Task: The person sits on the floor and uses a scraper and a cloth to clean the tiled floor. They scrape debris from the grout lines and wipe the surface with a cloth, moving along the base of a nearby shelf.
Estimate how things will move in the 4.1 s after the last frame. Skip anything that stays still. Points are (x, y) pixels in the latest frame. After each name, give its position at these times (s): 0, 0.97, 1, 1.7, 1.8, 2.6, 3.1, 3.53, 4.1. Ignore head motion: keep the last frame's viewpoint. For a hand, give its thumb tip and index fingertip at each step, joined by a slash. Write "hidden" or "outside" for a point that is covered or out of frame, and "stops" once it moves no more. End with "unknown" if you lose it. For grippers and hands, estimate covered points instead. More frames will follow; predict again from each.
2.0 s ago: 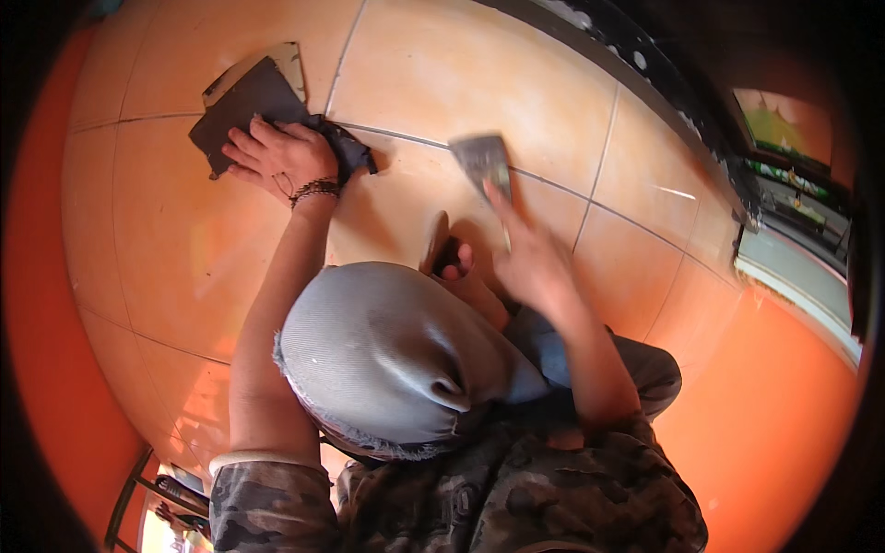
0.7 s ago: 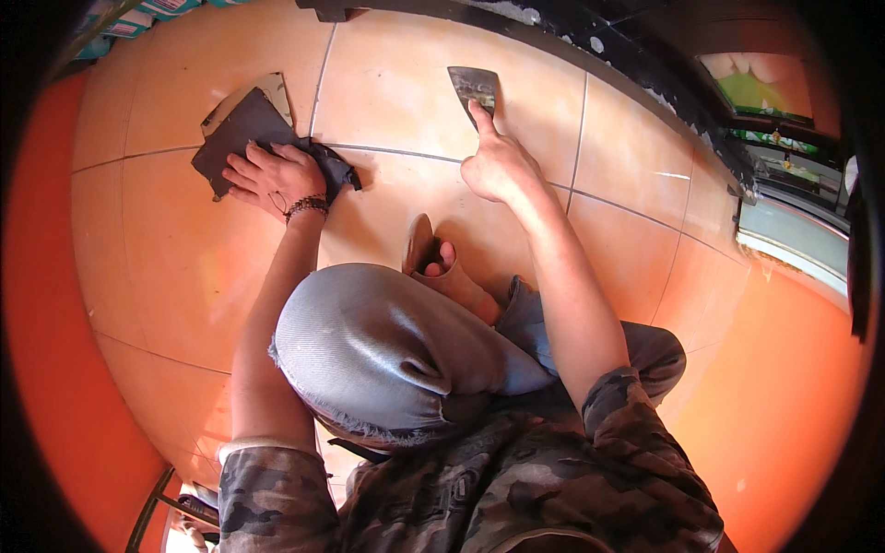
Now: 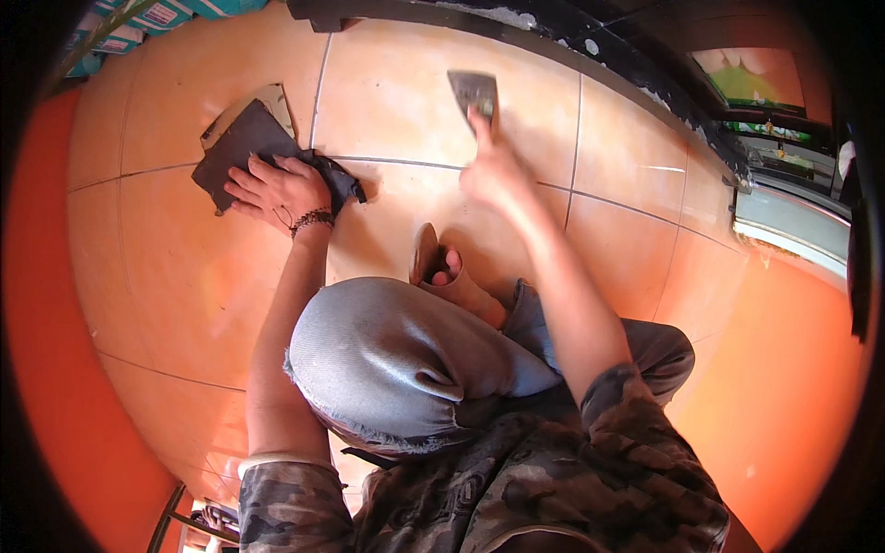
metal scraper with light green handle: (478, 106) (445, 130) (442, 128) (476, 181) (473, 184) (465, 182) (455, 173) (486, 184) (395, 62)
right hand: (476, 170)/(480, 111) (463, 210)/(455, 146) (461, 200)/(452, 137) (481, 252)/(481, 189) (482, 256)/(482, 193) (480, 249)/(475, 182) (470, 239)/(464, 184) (519, 240)/(500, 185) (418, 89)/(401, 51)

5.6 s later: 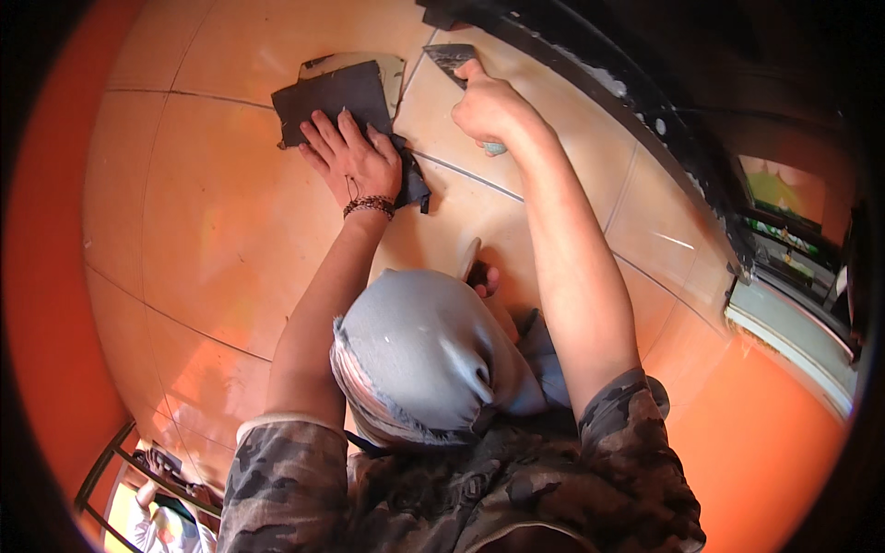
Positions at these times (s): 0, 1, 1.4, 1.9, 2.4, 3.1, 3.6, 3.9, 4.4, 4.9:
metal scraper with light green handle: (459, 68) (616, 190) (572, 147) (614, 244) (598, 193) (576, 194) (546, 217) (556, 212) (527, 185) (614, 198)
dark grey and beige sandpaper sheets: (336, 101) (325, 96) (310, 90) (322, 123) (312, 143) (298, 172) (308, 126) (306, 103) (268, 147) (258, 150)
black cloth rag: (411, 180) (377, 173) (353, 162) (346, 185) hidden hidden hidden (347, 168) (351, 195) (310, 197)
left hand: (372, 130)/(342, 110) (344, 122)/(319, 107) (328, 119)/(303, 101) (339, 168)/(329, 144) (339, 273)/(337, 253) (341, 235)/(326, 204) (335, 168)/(312, 141) (337, 147)/(308, 113) (319, 151)/(283, 146) (297, 152)/(256, 154)
right hand: (473, 107)/(467, 72) (603, 255)/(618, 196) (563, 191)/(563, 147) (589, 295)/(610, 244) (595, 228)/(595, 186) (572, 234)/(567, 185) (539, 265)/(544, 214) (558, 247)/(556, 198) (524, 239)/(518, 181) (585, 269)/(612, 204)

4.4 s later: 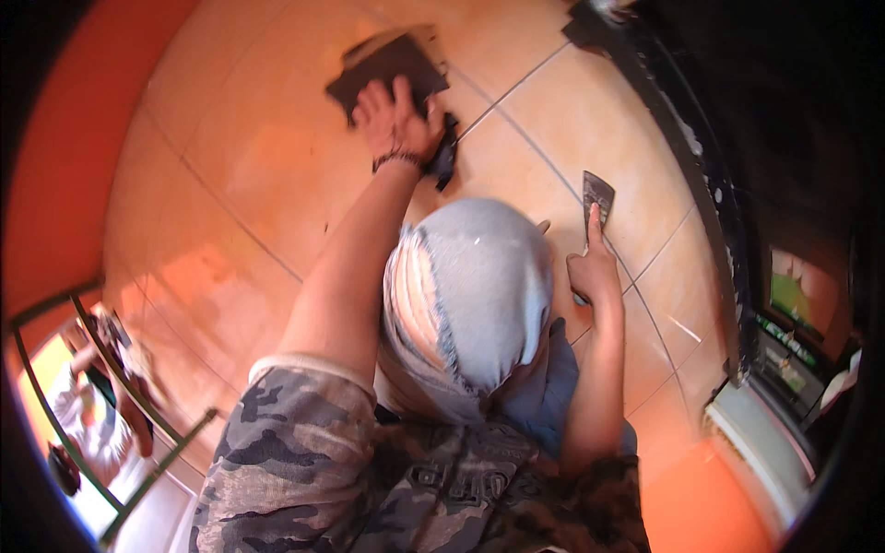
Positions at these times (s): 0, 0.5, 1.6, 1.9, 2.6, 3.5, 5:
metal scraper with light green handle: (596, 206) (671, 234) (619, 204) (645, 159) (636, 186) (620, 215) (589, 117)
black cloth rag: (444, 152) (402, 140) (414, 154) (420, 156) (430, 154) (430, 145) (435, 159)
left hand: (432, 102)/(402, 83) (411, 95)/(371, 81) (416, 105)/(379, 92) (421, 104)/(383, 89) (426, 107)/(391, 92) (426, 102)/(392, 90) (422, 108)/(396, 81)
right hand: (578, 253)/(589, 201) (632, 286)/(666, 241) (603, 251)/(619, 204) (637, 196)/(646, 155) (637, 227)/(638, 185) (614, 252)/(629, 210) (611, 173)/(592, 117)

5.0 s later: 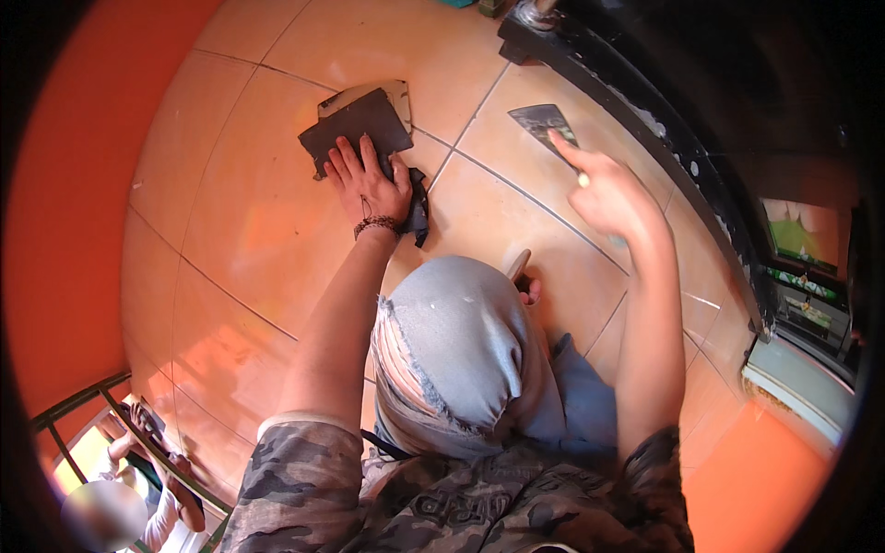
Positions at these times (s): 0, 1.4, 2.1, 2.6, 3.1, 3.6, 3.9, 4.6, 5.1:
metal scraper with light green handle: (552, 134) (502, 152) (541, 132) (510, 136) (519, 115) (501, 80) (516, 86) (517, 65) (527, 172)
right hand: (585, 187)/(556, 133) (528, 186)/(505, 145) (558, 176)/(544, 133) (533, 186)/(513, 140) (552, 166)/(522, 115) (524, 111)/(500, 79) (543, 148)/(522, 90) (539, 121)/(525, 67) (527, 228)/(526, 183)

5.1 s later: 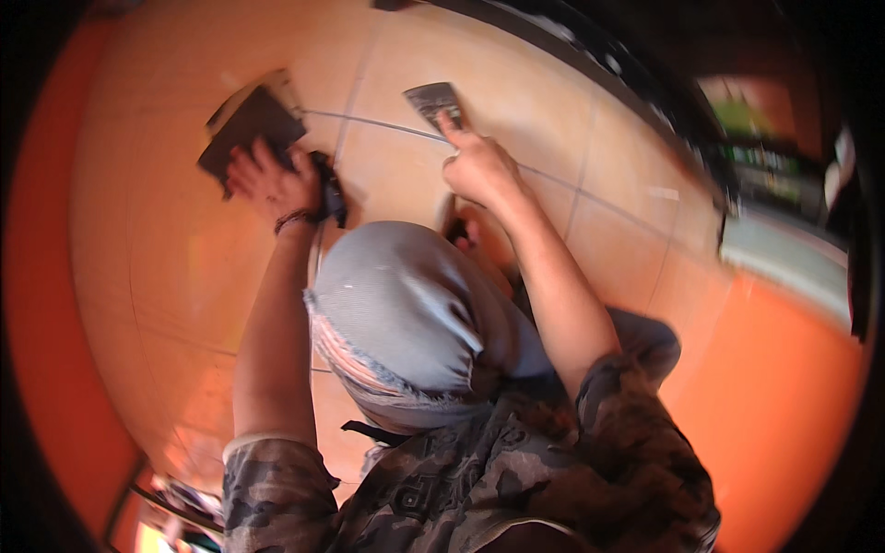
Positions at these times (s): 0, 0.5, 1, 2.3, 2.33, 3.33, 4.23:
metal scraper with light green handle: (441, 113) (547, 174) (549, 153) (617, 199) (620, 200) (629, 185) (646, 167)
dark grey and beige sandpaper sheets: (253, 131) (255, 131) (227, 127) (486, 67) (481, 70) (543, 140) (524, 127)
black cloth rag: (330, 188) (327, 184) (284, 185) (374, 162) stops
left hand: (295, 149)/(258, 138) (286, 140)/(250, 135) (255, 143)/(219, 135) (524, 109)/(512, 77) (518, 114)/(505, 80) (543, 190)/(561, 159) (553, 163)/(549, 122)
right hand: (457, 169)/(445, 124) (549, 229)/(551, 182) (541, 195)/(548, 161) (611, 240)/(621, 197) (613, 241)/(624, 199) (631, 225)/(634, 189) (627, 215)/(644, 171)

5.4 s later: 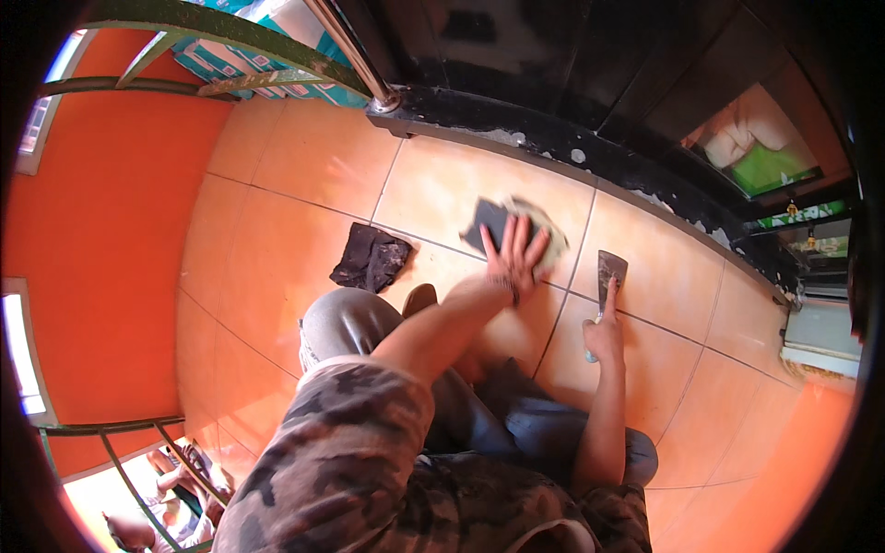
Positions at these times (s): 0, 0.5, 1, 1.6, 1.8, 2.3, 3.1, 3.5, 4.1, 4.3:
metal scraper with light green handle: (610, 282) (611, 267) (610, 263) (613, 269) (617, 271) (624, 274) (634, 279) stops
dark grey and beige sandpaper sheets: (512, 232) (547, 254) (506, 259) (457, 185) (447, 250) (404, 213) (322, 193) (347, 185) (407, 193) (358, 159)
black cloth rag: (371, 259) (371, 259) (371, 259) (371, 259) (371, 259) (341, 254) (325, 273) (346, 260) (352, 253) (352, 236)
left hand: (549, 266)/(542, 229) (571, 285)/(576, 249) (494, 313)/(533, 289) (475, 245)/(491, 209) (454, 285)/(474, 249) (420, 254)/(426, 221) (361, 202)/(347, 178) (394, 201)/(381, 170) (430, 208)/(426, 176) (404, 177)/(391, 150)
right hand: (592, 325)/(618, 275) (596, 316)/(617, 266) (597, 314)/(617, 263) (601, 319)/(619, 271) (606, 319)/(623, 270) (609, 321)/(632, 273) (620, 310)/(644, 277) stops

